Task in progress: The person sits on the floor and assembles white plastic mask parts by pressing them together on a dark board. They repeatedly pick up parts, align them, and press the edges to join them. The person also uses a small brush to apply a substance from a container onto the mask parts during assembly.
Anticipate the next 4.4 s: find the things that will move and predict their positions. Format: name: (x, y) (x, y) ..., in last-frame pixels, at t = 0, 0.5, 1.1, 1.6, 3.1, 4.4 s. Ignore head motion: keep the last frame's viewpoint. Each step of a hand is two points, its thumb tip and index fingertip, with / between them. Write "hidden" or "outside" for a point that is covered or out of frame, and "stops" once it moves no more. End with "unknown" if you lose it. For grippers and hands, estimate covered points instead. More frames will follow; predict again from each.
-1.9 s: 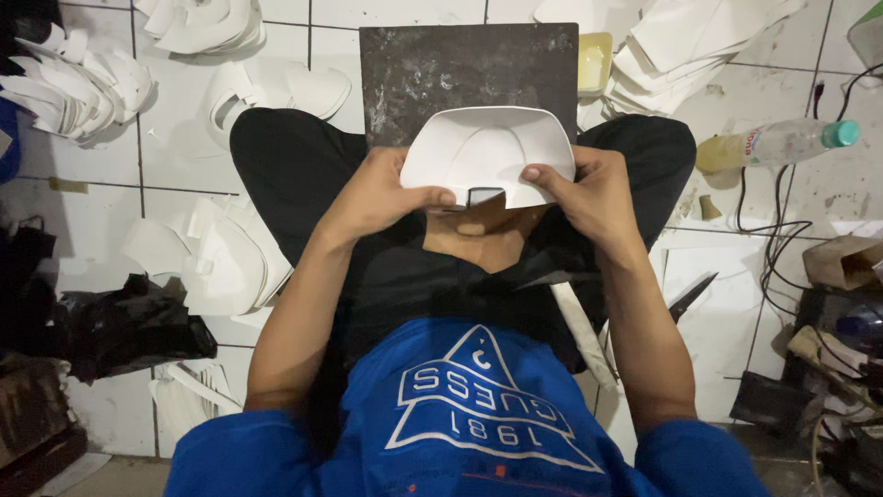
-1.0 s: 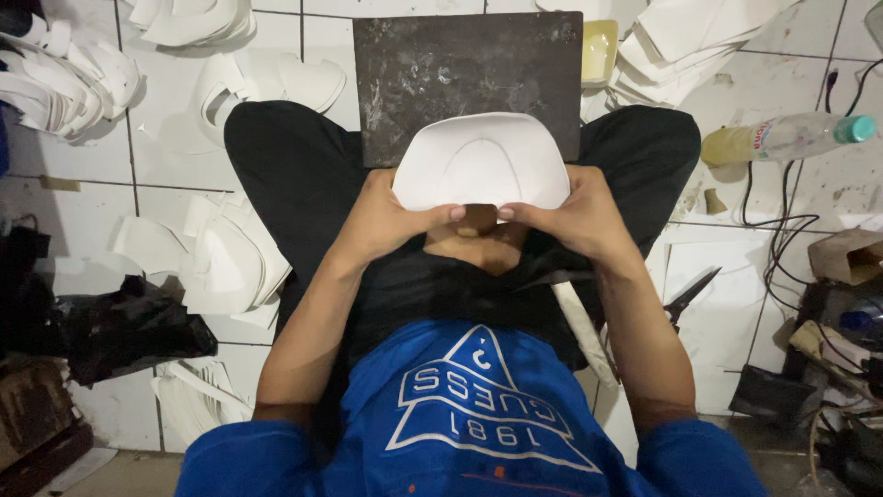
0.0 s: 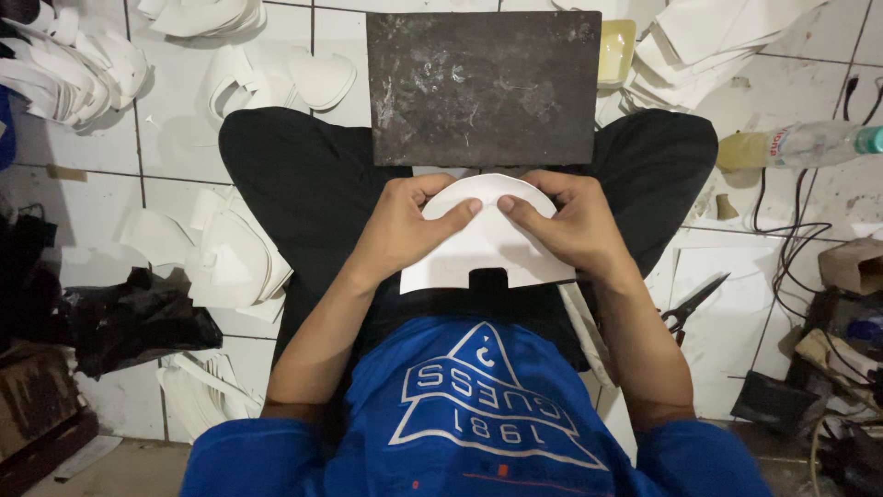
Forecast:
white notched dome-shaped panel: (486, 235) (477, 239) (475, 241) (407, 230) (233, 245) (233, 245)
small white shield-shaped piece: hidden hidden hidden hidden outside (468, 87)
left hand: (481, 204)/(476, 204) (477, 224)/(480, 213) (458, 233)/(449, 216) (390, 225)/(362, 190) (271, 158)/(280, 155) (449, 58)/(419, 2)
right hand: (502, 200)/(505, 195) (493, 218)/(488, 212) (488, 234)/(486, 223) (408, 286)/(407, 237) (589, 1)/outside outside

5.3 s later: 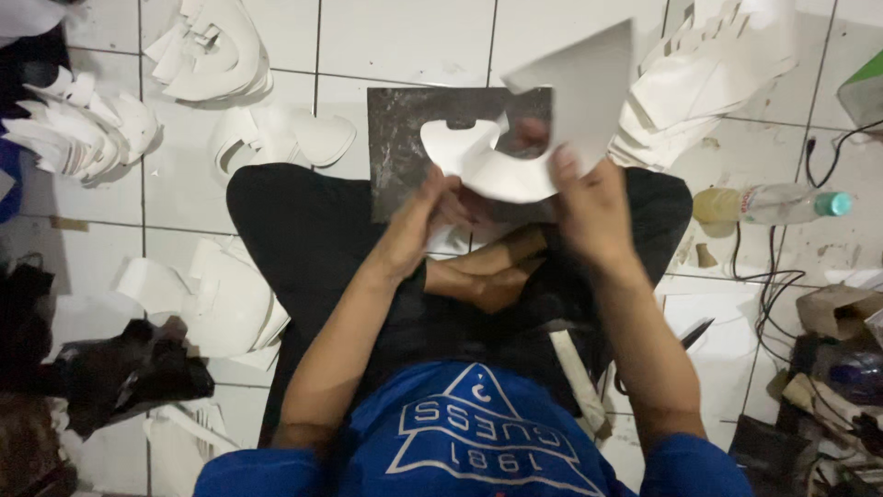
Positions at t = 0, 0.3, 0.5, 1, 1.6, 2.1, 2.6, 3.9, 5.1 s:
white U-shaped piece: (552, 138) (486, 199) (476, 204) (462, 172) (459, 185) (463, 176) (462, 174) (459, 169) (447, 168)
left hand: (437, 169)/(476, 176) (442, 212)/(436, 186) (440, 214)/(430, 193) (443, 171)/(431, 161) (437, 178)/(427, 167) (449, 182)/(435, 172) (446, 180)/(426, 177) (444, 181)/(388, 129) (486, 211)/(473, 176)
right hand: (576, 140)/(564, 147) (468, 224)/(475, 199) (476, 225)/(483, 204) (475, 173)/(482, 162) (484, 199)/(493, 190) (486, 183)/(499, 172) (490, 184)/(503, 175) (487, 179)/(499, 172) (497, 162)/(509, 149)

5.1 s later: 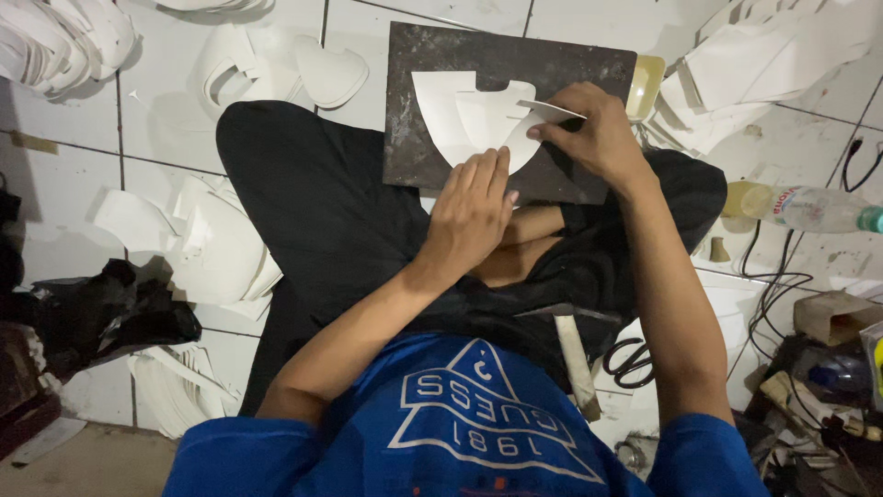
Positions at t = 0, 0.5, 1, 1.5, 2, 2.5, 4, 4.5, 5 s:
small white shield-shaped piece: (486, 117) (486, 117) (486, 117) (486, 117) (483, 110) (475, 153) (492, 99) (499, 114) (501, 116)
white U-shaped piece: (480, 135) (486, 133) (484, 128) (478, 122) (475, 122) (458, 149) (490, 89) (501, 95) (501, 96)
left hand: (515, 189)/(507, 148) (521, 177)/(516, 136) (499, 151)/(520, 113) (511, 155)/(521, 121) (516, 216)/(532, 199) (500, 201)/(461, 156) (512, 169)/(513, 119) (494, 137)/(499, 112) (486, 132)/(510, 82)
right hand: (532, 131)/(547, 117) (540, 121)/(566, 98) (539, 80)/(548, 74) (524, 93)/(520, 87) (518, 110)/(534, 110) (518, 193)/(538, 183) (535, 79)/(541, 91) (531, 94)/(543, 83) (531, 111)/(556, 80)

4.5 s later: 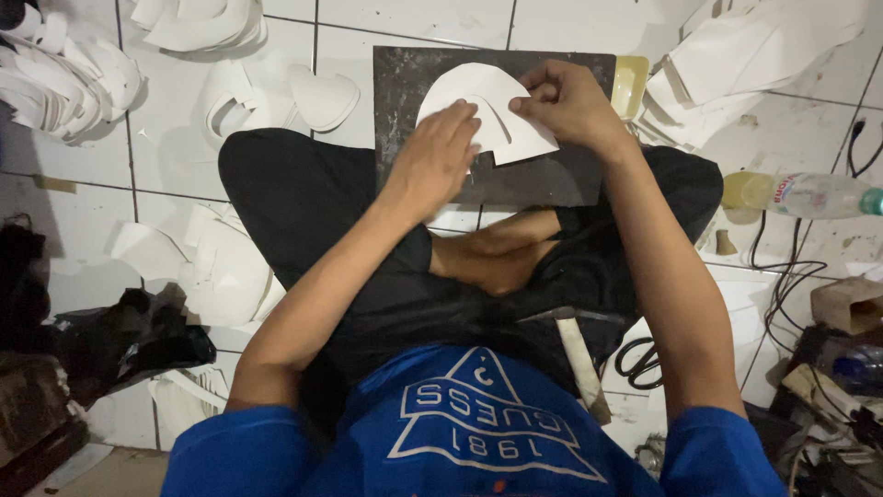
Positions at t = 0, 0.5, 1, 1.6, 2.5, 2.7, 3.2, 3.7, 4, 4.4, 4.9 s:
small white shield-shaped piece: (481, 124) (484, 126) (487, 126) (487, 126) (483, 187) (475, 239) (494, 214) (148, 316) (211, 284) hidden hidden
white U-shaped piece: (483, 106) (483, 107) (486, 108) (488, 110) (486, 183) (475, 246) (505, 227) (138, 341) (197, 300) stops
left hand: (477, 147)/(481, 123) (472, 142)/(490, 93) (461, 148)/(505, 117) (493, 145)/(510, 129) (473, 154)/(466, 131) (468, 217)/(462, 205) (370, 288)/(361, 234) (176, 320)/(189, 318) (268, 307)/(269, 309) (251, 80)/(235, 61) (227, 94)/(183, 93)
right hand: (513, 102)/(524, 91) (513, 120)/(536, 87) (526, 126)/(535, 122) (524, 163)/(514, 143) (515, 162)/(533, 132) (492, 226)/(496, 202) (515, 250)/(538, 231) (496, 273)/(492, 260) (541, 252)/(545, 237) (579, 243)/(587, 235) (600, 229)/(590, 221)

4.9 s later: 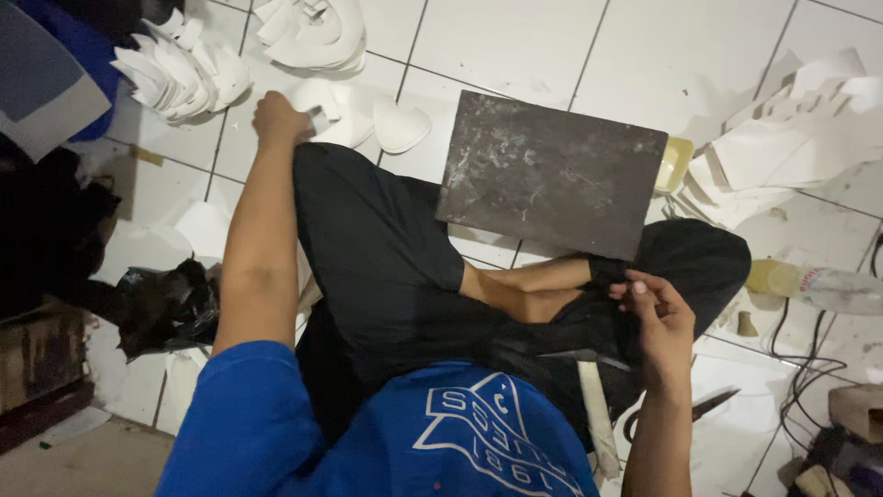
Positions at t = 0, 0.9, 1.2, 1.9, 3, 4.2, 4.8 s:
stack of white U-shaped pieces: (331, 113) (454, 214) (435, 257) (363, 276) (385, 263) stops
white U-shaped piece: hidden hidden hidden hidden (414, 260) (542, 176) (545, 171)
left hand: (313, 111)/(277, 104) (397, 199)/(428, 202) (397, 280)/(406, 253) (334, 286)/(315, 285) (363, 270)/(359, 267) (543, 234)/(556, 208) (536, 233)/(549, 208)
right hand: (638, 283)/(628, 274) (568, 269)/(478, 226) (468, 269)/(476, 226) (409, 281)/(421, 278) (482, 268)/(483, 235) (732, 205)/(731, 195) (626, 205)/(621, 199)

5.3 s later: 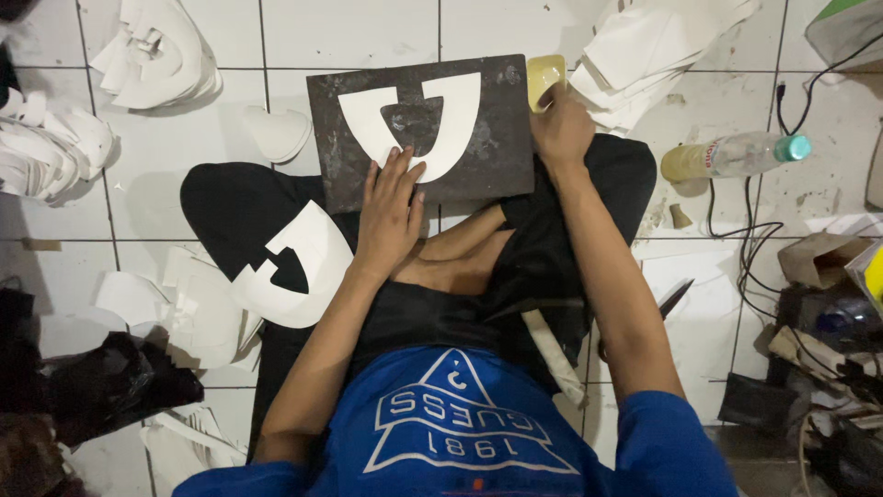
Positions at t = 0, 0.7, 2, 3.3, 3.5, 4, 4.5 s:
small yellow glue tub: (546, 81) (586, 65) (504, 133) (518, 122) stops
small white glue brush: hidden hidden (476, 196) (578, 110) (534, 159) (523, 178) (630, 80)
left hand: (420, 193)/(425, 166) (413, 163)/(420, 146) (472, 184)/(505, 150) (513, 163)/(490, 127) (515, 159)/(488, 132) (510, 164)/(490, 133) (501, 165)/(491, 148)
right hand: (523, 104)/(547, 102) (561, 97)/(625, 42) (478, 240)/(496, 201) (578, 124)/(578, 104) (547, 160)/(544, 148) (548, 163)/(548, 167) (634, 98)/(642, 97)

